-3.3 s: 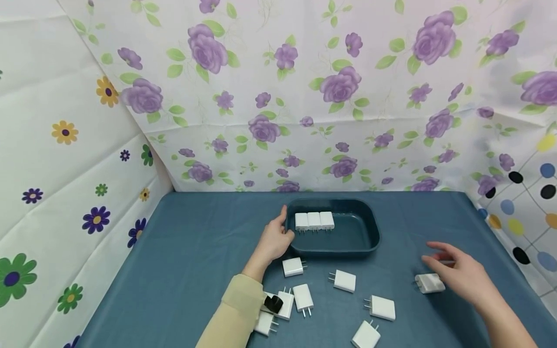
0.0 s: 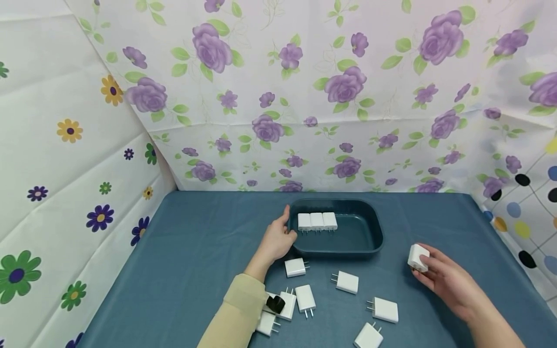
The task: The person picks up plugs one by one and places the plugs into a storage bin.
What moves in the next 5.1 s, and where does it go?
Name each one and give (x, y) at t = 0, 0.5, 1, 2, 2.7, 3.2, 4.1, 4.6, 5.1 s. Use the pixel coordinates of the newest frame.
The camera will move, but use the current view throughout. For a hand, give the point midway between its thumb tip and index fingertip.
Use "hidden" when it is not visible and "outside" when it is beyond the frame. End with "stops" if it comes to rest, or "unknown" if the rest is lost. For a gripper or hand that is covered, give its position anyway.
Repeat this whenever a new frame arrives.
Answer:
white charger plug: (419, 257) (391, 235) (361, 226) (345, 218) stops
right hand: (410, 247) (389, 230) (358, 218) (342, 212) (341, 214) (343, 212) (345, 207) (359, 239) (368, 294)

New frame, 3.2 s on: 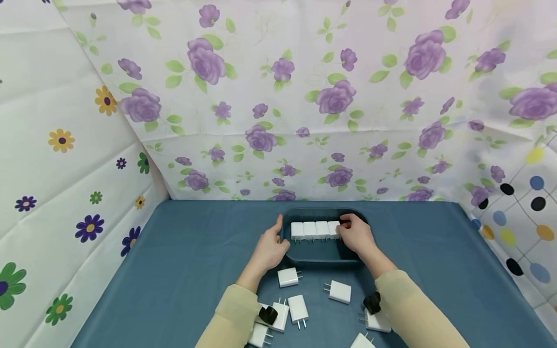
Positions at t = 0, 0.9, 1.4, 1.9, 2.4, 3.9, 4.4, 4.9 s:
right hand: (335, 221) (338, 216) (351, 248) (360, 304) (362, 324) (374, 318) (373, 316) (369, 311)

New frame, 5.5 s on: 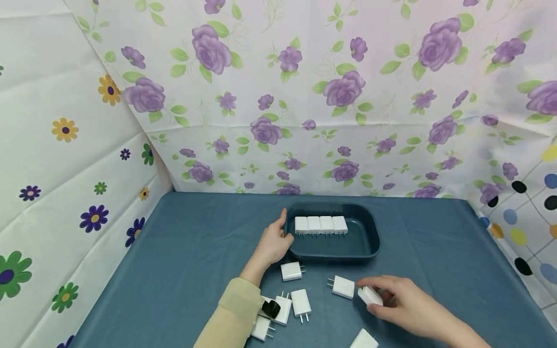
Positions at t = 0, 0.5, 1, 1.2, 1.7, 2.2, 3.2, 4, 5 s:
white charger plug: (370, 297) (360, 275) (359, 248) (359, 240) (354, 227) (351, 221) stops
right hand: (354, 290) (348, 265) (351, 240) (352, 232) (347, 221) stops

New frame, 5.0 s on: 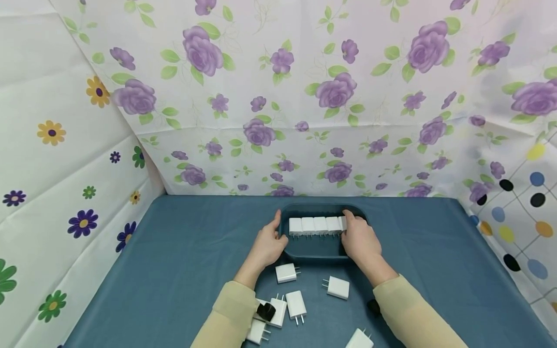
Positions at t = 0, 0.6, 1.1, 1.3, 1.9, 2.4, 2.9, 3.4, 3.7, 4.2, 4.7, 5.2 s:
white charger plug: (359, 340) (359, 340) (359, 340) (359, 340) (359, 340) (356, 344) (353, 346) (349, 343) (349, 340) (348, 339) (323, 292) (308, 229)
right hand: (341, 218) (339, 217) (336, 218) (333, 228) (329, 322) outside outside outside (335, 347) (332, 343) (309, 287) (299, 224)

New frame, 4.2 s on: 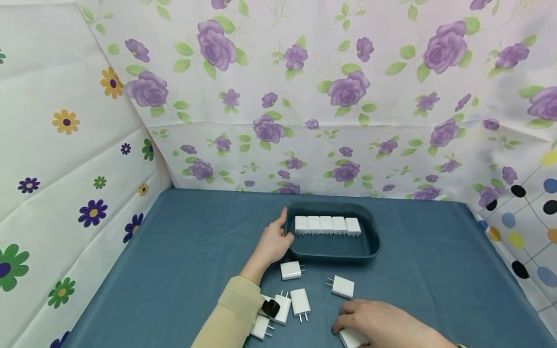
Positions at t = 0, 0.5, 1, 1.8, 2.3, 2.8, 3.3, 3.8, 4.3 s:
white charger plug: (352, 338) (329, 291) (314, 227) (305, 238) (302, 243) stops
right hand: (336, 342) (314, 285) (305, 222) (296, 238) (299, 239) (300, 240) (300, 241) (300, 236) (308, 242)

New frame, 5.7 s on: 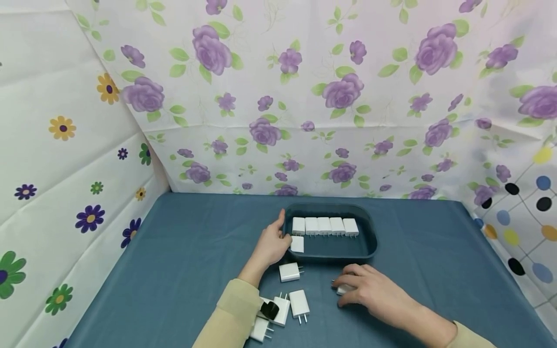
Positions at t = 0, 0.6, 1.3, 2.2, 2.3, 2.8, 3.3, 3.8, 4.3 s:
white charger plug: (343, 289) (351, 292) (347, 295) (347, 297) (347, 297) (347, 297) (348, 297) (337, 283) (321, 237)
right hand: (338, 299) (344, 285) (335, 293) (333, 293) (333, 293) (332, 294) (332, 292) (324, 279) (313, 231)

